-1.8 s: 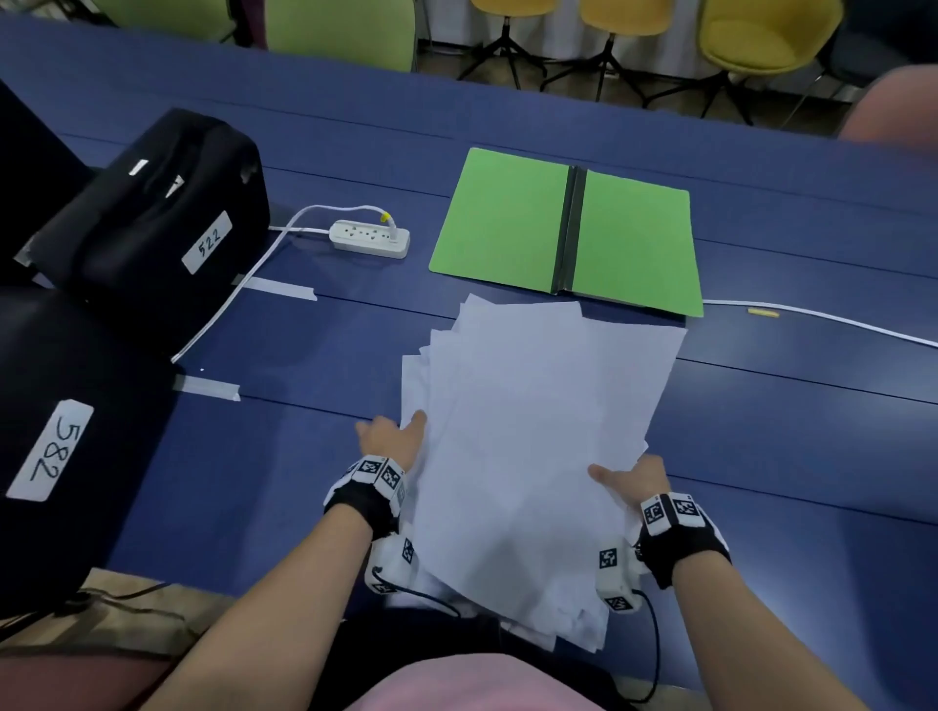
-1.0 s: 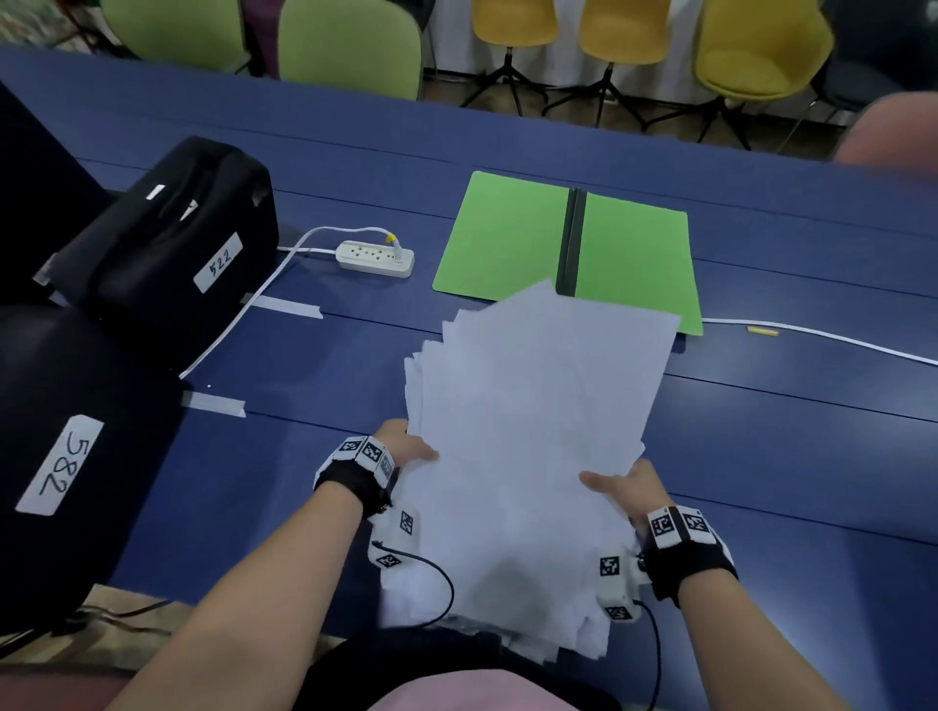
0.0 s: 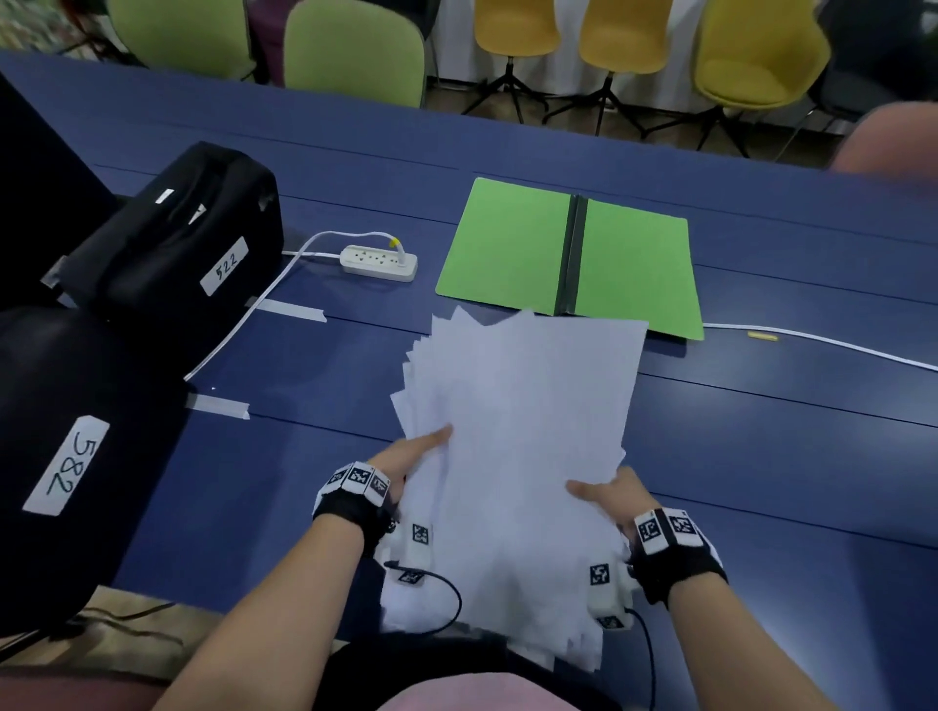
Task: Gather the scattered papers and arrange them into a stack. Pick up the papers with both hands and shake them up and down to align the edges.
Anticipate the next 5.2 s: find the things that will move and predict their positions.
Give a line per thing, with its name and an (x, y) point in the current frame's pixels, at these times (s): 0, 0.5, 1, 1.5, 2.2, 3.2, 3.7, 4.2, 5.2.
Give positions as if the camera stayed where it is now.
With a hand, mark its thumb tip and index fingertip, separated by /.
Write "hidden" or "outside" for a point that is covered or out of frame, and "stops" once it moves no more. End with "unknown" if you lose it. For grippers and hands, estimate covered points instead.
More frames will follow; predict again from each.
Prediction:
stack of white papers: (513, 481) (577, 240) (570, 199) (557, 245) (543, 252) (537, 312) (539, 320) (548, 321) (540, 334)
left hand: (458, 431)/(444, 441) (468, 329)/(450, 307) (455, 286)/(431, 277) (462, 300)/(426, 302) (446, 295)/(427, 306) (469, 335)/(449, 297) (452, 333)/(436, 311) (466, 344)/(461, 297) (454, 321)/(452, 282)
right hand: (566, 484)/(594, 474) (614, 353)/(629, 352) (625, 300)/(649, 297) (601, 326)/(633, 306) (604, 316)/(628, 303) (593, 350)/(605, 332) (601, 348)/(620, 324) (604, 358)/(614, 342) (618, 376)/(622, 347)

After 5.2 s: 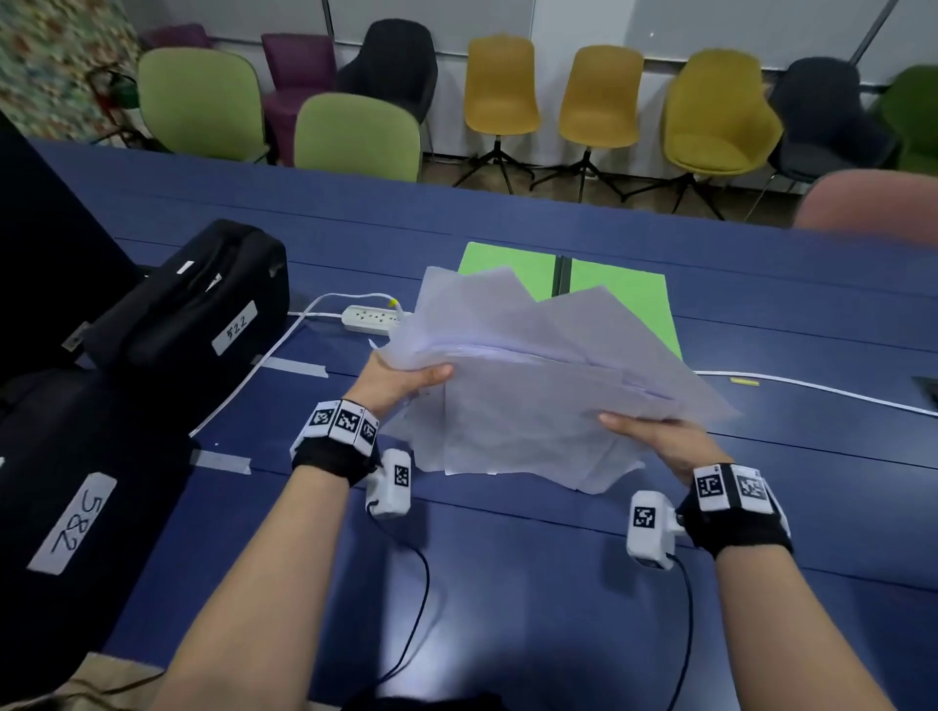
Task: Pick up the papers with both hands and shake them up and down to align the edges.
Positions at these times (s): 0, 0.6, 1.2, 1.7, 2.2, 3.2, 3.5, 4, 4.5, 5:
stack of white papers: (528, 384) (544, 370) (531, 398) (546, 361) (550, 349) (529, 364) (532, 344) (530, 372) (517, 390) (518, 401)
left hand: (448, 375)/(446, 339) (468, 397)/(462, 346) (458, 400)/(448, 367) (479, 349)/(438, 318) (469, 363)/(453, 331) (465, 365)/(458, 343) (466, 377)/(459, 357) (468, 370)/(463, 347) (476, 381)/(465, 348) (475, 380)/(468, 355)
right hand: (601, 421)/(605, 395) (610, 404)/(622, 394) (583, 420)/(592, 413) (589, 393)/(594, 379) (659, 331)/(657, 326) (592, 305)/(595, 295) (606, 279)/(610, 276) (604, 326)/(615, 306) (522, 353)/(536, 303) (544, 370)/(546, 335)

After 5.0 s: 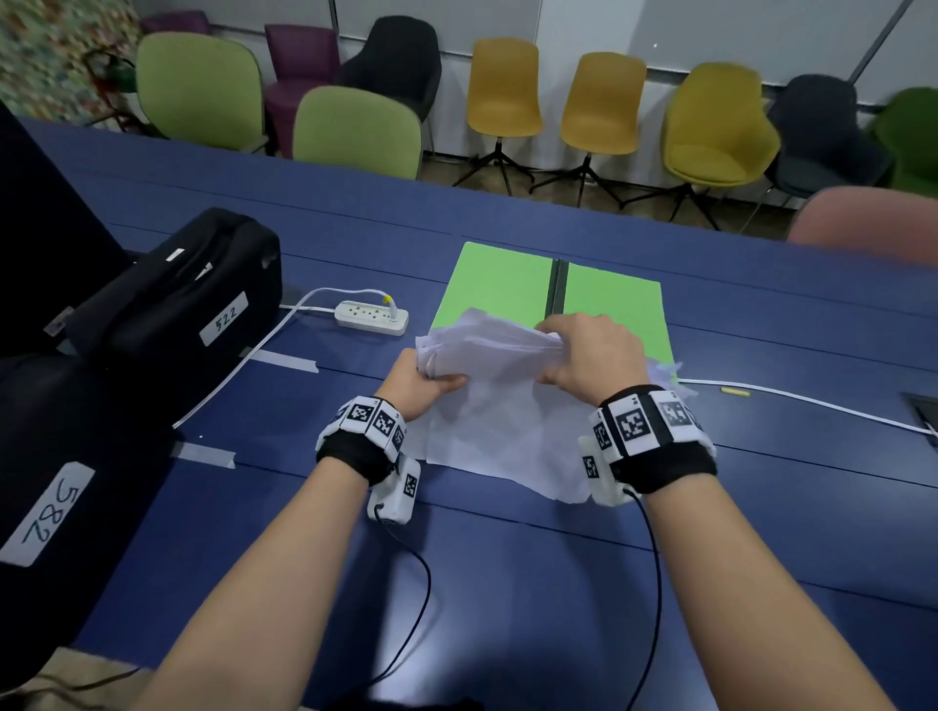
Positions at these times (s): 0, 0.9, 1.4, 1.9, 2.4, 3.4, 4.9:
stack of white papers: (510, 403) (510, 405) (511, 562) (510, 561) (509, 576) (509, 564) (500, 584)
single white paper sheet: hidden hidden (503, 530) (398, 415) (433, 345) hidden hidden
left hand: (468, 380)/(462, 355) (387, 411)/(389, 413) (405, 486)/(399, 477) (312, 415)/(300, 411) (335, 356)/(327, 336) (378, 536)/(368, 524) (444, 447)/(455, 455)
right hand: (537, 373)/(540, 337) (604, 397)/(606, 377) (586, 564)/(607, 570) (594, 562)/(612, 573) (601, 569)/(612, 580) (595, 588)/(610, 579) (576, 596)/(574, 572)

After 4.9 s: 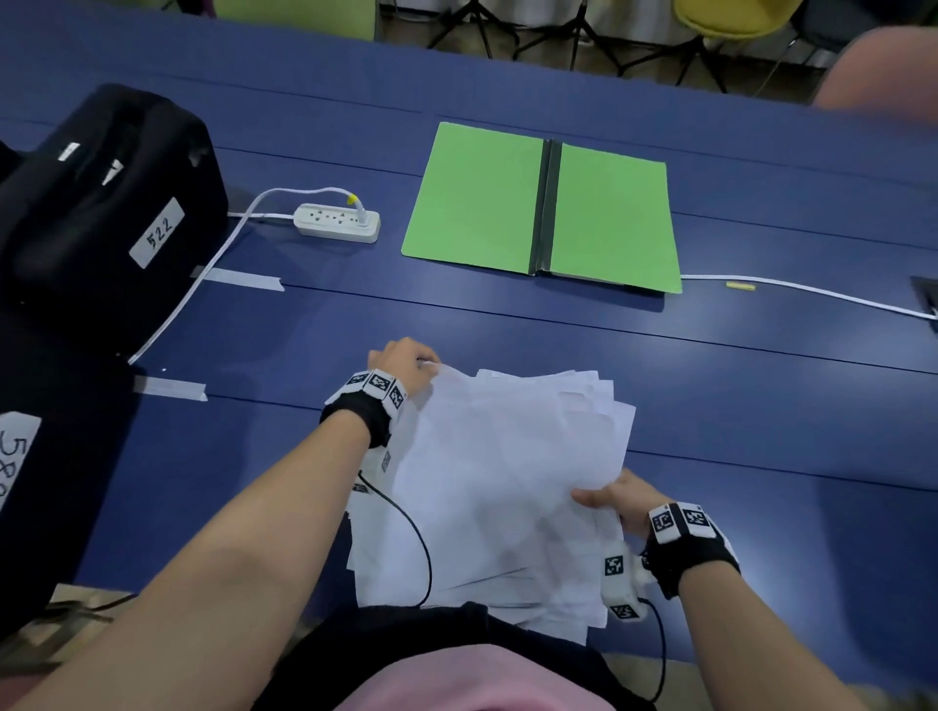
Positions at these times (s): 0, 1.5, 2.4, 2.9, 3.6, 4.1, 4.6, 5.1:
stack of white papers: (495, 495) (489, 505) (507, 353) (503, 318) (500, 328) (513, 293) (514, 331) (507, 332)
left hand: (429, 365)/(442, 373) (383, 447)/(372, 454) (395, 358)/(389, 340) (385, 343)/(383, 328) (398, 325)/(385, 303) (408, 294)/(406, 290) (437, 269)/(429, 262) (373, 247)/(345, 251)
right hand: (571, 502)/(568, 479) (561, 498)/(576, 480) (602, 372)/(614, 334) (570, 367)/(580, 367) (589, 346)/(599, 326) (586, 330)/(596, 322) (574, 354)/(590, 335) (574, 351)/(586, 328)

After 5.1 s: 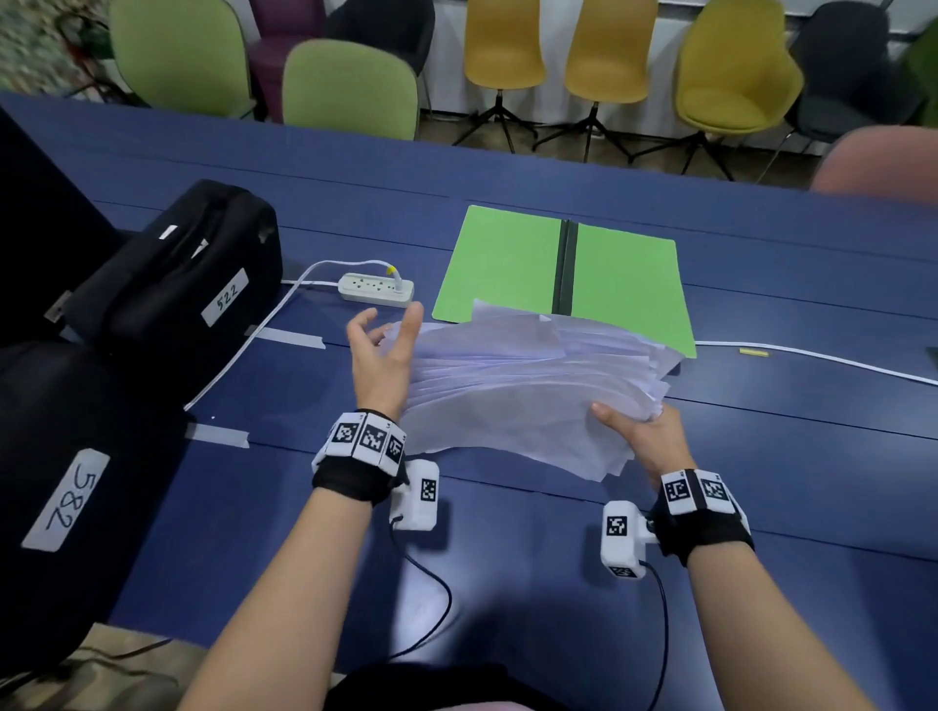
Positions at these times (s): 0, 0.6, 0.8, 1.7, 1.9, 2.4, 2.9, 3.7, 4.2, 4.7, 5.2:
stack of white papers: (531, 388) (538, 384) (536, 386) (520, 385) (527, 379) (539, 389) (514, 369) (520, 384) (524, 387) (526, 349) (513, 391)
left hand: (415, 312)/(390, 315) (521, 320)/(515, 263) (487, 295)/(501, 286) (369, 400)/(382, 406) (384, 418)/(396, 377) (426, 385)/(408, 353) (452, 378)/(435, 372) (439, 318)/(416, 365) (461, 337)/(440, 345) (418, 346)/(409, 322) (446, 349)/(429, 351)
right hand: (593, 409)/(604, 387) (591, 407)/(602, 390) (591, 408)/(601, 390) (599, 400)/(609, 395) (620, 380)/(624, 386) (647, 354)/(646, 348) (589, 395)/(594, 389) (620, 356)/(621, 349) (601, 383)/(618, 357) (620, 365)/(639, 343) (622, 346)/(620, 379)

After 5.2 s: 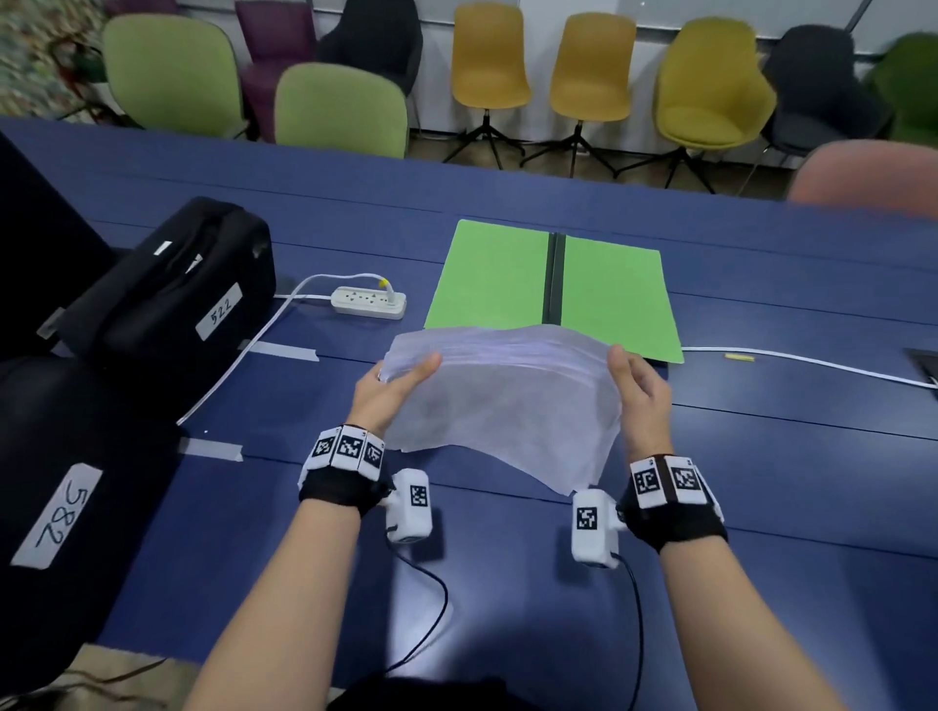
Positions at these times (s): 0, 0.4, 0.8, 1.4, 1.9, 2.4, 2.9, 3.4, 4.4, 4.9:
left hand: (439, 356)/(422, 360) (420, 330)/(385, 377) (429, 359)/(415, 368) (437, 371)/(422, 365) (425, 338)/(410, 347) (415, 338)/(397, 370) (418, 339)/(412, 354) (422, 339)/(416, 346) (408, 347)/(402, 350) (424, 351)/(422, 369)
right hand: (610, 349)/(609, 381) (611, 381)/(622, 371) (588, 404)/(601, 398) (581, 406)/(595, 390) (623, 361)/(626, 403) (626, 368)/(627, 395) (608, 385)/(610, 384) (588, 388)/(614, 365) (587, 420)/(595, 394) (574, 420)/(582, 408)

